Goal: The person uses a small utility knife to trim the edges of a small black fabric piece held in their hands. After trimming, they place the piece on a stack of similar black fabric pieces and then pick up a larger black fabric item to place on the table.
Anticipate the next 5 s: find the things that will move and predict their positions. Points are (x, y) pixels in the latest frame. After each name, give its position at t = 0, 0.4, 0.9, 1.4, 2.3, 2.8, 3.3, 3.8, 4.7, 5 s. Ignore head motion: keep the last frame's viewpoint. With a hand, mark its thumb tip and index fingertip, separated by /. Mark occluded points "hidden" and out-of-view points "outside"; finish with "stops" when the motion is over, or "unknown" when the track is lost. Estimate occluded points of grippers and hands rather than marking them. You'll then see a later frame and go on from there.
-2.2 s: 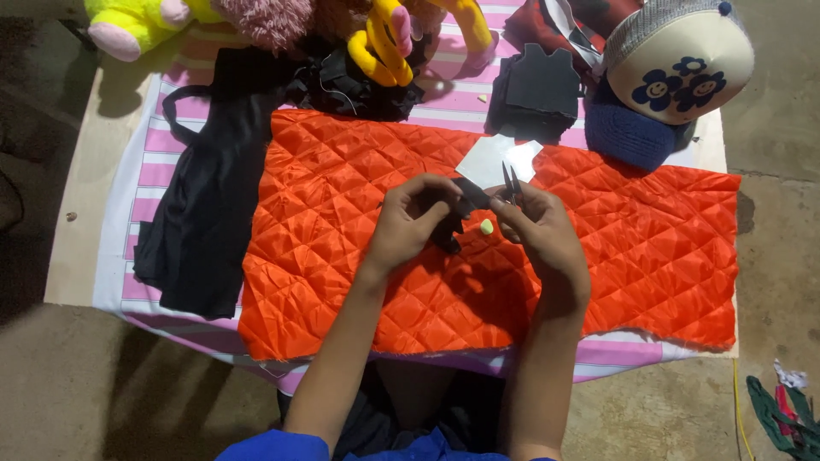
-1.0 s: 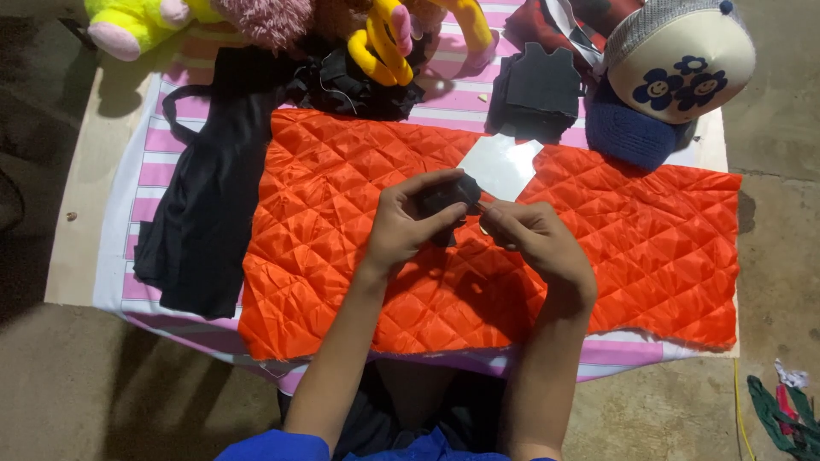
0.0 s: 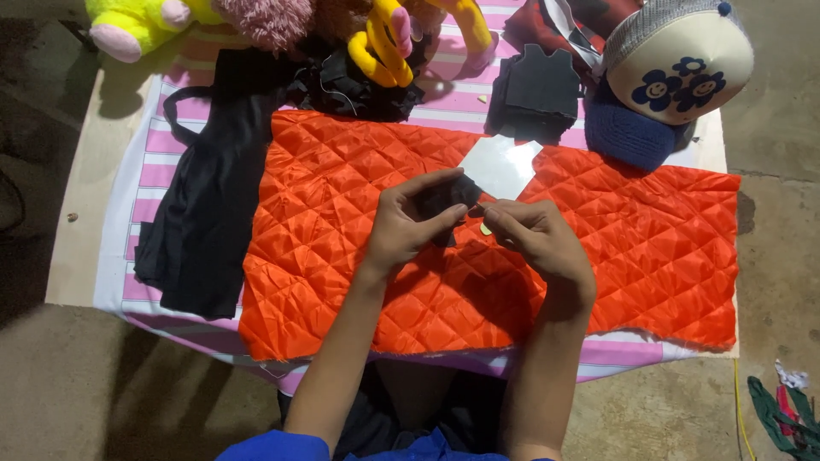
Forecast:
small black fabric piece: (448, 200) (447, 200) (447, 196) (453, 202) (461, 215) (444, 205) (450, 210) stops
small black thread snips: (488, 210) (487, 208) (488, 205) (508, 198) (522, 189) (493, 206) (486, 217) (485, 222) stops
left hand: (473, 214)/(464, 171) (474, 214)/(464, 170) (471, 209)/(461, 165) (472, 214)/(460, 149) (457, 208)/(478, 195) (454, 203)/(455, 178) (465, 216)/(469, 180) (461, 222)/(466, 188) stops
right hand: (487, 211)/(482, 243) (486, 210)/(491, 247) (484, 205)/(497, 245) (486, 206)/(486, 202) (481, 210)/(492, 202) (504, 198)/(496, 230) (487, 217)/(507, 260) (484, 225)/(498, 263) (485, 229)/(471, 246) (490, 229)/(472, 231)

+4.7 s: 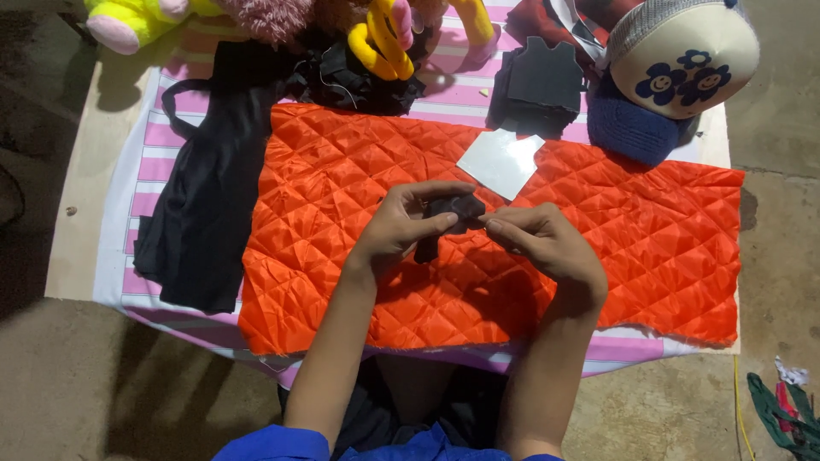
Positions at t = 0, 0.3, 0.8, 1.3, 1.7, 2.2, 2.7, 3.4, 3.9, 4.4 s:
small black fabric piece: (451, 211) (449, 210) (449, 207) (453, 209) (455, 209) (455, 210) (453, 205) (454, 201) (471, 201) (484, 217)
small black thread snips: (487, 223) (487, 223) (485, 221) (487, 220) (486, 219) (486, 220) (485, 217) (489, 210) (516, 199) (514, 215)
left hand: (458, 220)/(465, 186) (458, 220)/(465, 184) (457, 217)/(463, 179) (463, 220)/(467, 182) (466, 221)/(471, 182) (465, 226)/(471, 186) (467, 223)/(470, 179) (465, 216)/(466, 173) (462, 207)/(463, 174) (479, 235)/(482, 181)
right hand: (487, 225)/(472, 243) (492, 226)/(473, 228) (491, 226)/(471, 224) (491, 223)/(472, 227) (487, 225)/(474, 239) (489, 224)/(479, 244) (489, 223)/(474, 236) (499, 211)/(478, 215) (492, 213)/(482, 197) (492, 228)/(486, 215)

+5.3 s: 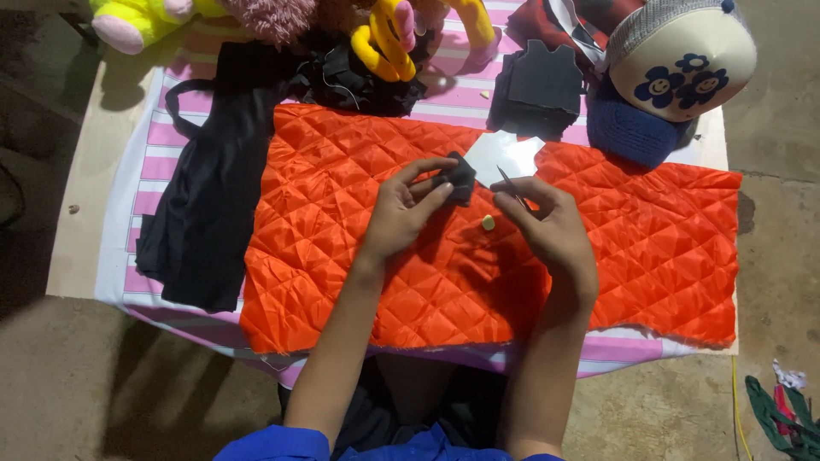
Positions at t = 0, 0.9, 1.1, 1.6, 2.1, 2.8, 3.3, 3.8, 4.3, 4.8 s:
small black fabric piece: (455, 181) (457, 187) (458, 190) (475, 202) (470, 208) (484, 195) (471, 195) (473, 204) (466, 212) (471, 220)
small black thread snips: (515, 193) (498, 205) (491, 208) (530, 187) (522, 191) (545, 183) (532, 191) (523, 186) (493, 232) (496, 234)
left hand: (454, 185)/(458, 155) (462, 199)/(451, 163) (464, 198)/(448, 158) (474, 208)/(469, 160) (470, 209)/(473, 167) (466, 198)/(441, 191) (475, 212)/(457, 151) (469, 205)/(476, 186) (474, 230)/(477, 193) (475, 245)/(484, 202)
right hand: (493, 196)/(495, 183) (505, 203)/(487, 202) (488, 202)/(480, 218) (485, 197)/(504, 189) (486, 206)/(500, 198) (508, 191)/(521, 188) (496, 205)/(509, 195) (489, 196)/(498, 186) (499, 229)/(486, 260) (494, 238)/(512, 274)

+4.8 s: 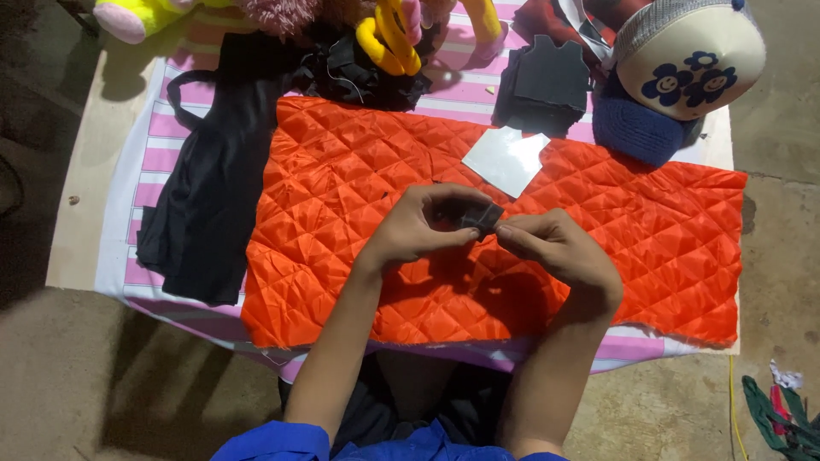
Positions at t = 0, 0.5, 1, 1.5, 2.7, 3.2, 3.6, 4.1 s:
right hand: (498, 234)/(516, 271) (497, 233)/(517, 268) (498, 234)/(512, 269) (496, 232)/(513, 268) (496, 225)/(501, 259) (495, 229)/(504, 262) (493, 232)/(500, 264) (493, 229)/(494, 258)

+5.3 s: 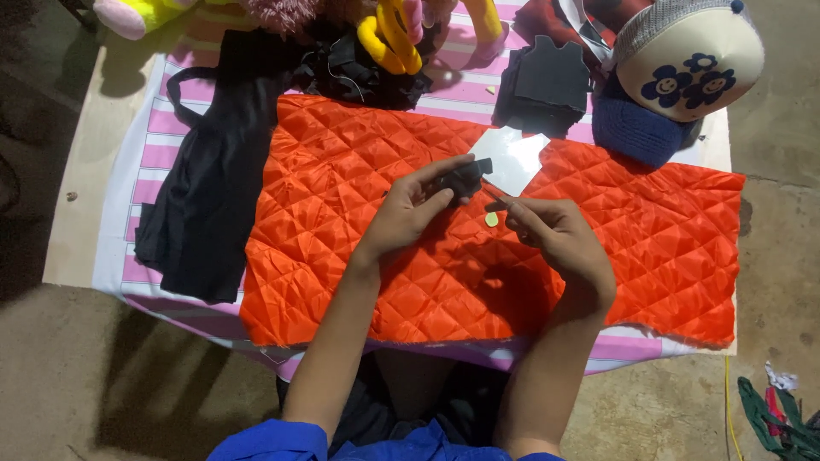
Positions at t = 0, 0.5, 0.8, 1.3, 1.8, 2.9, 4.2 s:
small black thread snips: (500, 201) (501, 196) (515, 185) (523, 185) (491, 205) stops
left hand: (455, 192)/(471, 155) (454, 185)/(481, 170) (462, 198)/(469, 150) (473, 208)/(477, 178) (468, 198)/(464, 156) (477, 212)/(470, 162) (479, 224)/(478, 172)
right hand: (513, 205)/(489, 205) (506, 201)/(491, 193) (500, 188)/(496, 199) (499, 193)/(499, 197) (507, 205)/(499, 237) (499, 209)/(478, 215) (495, 212)/(493, 245)

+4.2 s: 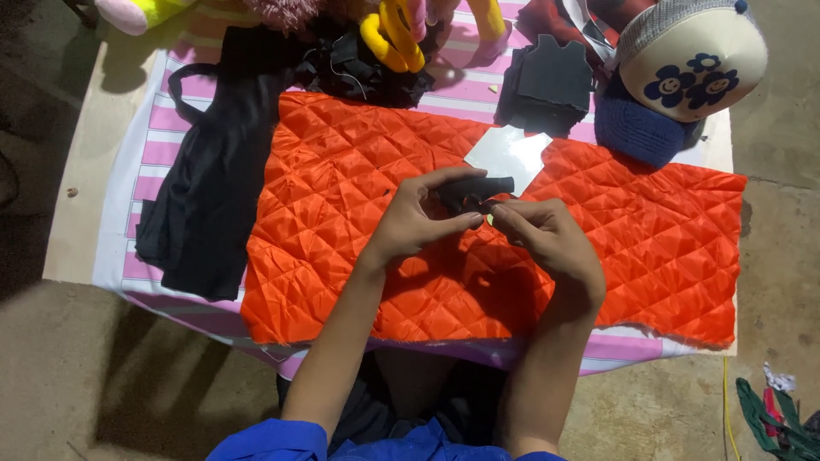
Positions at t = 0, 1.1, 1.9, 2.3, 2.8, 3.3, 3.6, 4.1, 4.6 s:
small black fabric piece: (471, 192) (473, 222) (471, 229) stops
small black thread snips: (488, 206) (491, 233) hidden hidden hidden hidden hidden hidden hidden
left hand: (480, 223)/(479, 171) (474, 256)/(491, 207) (468, 264)/(493, 215) (468, 266)/(493, 217) (467, 269)/(495, 221) (465, 272)/(495, 220) (465, 275)/(496, 223) (462, 275)/(497, 220) (457, 276)/(491, 220)
right hand: (496, 211)/(493, 244) (499, 236)/(513, 269) (502, 240)/(502, 271) (502, 242)/(499, 270) (500, 243)/(497, 272) stops

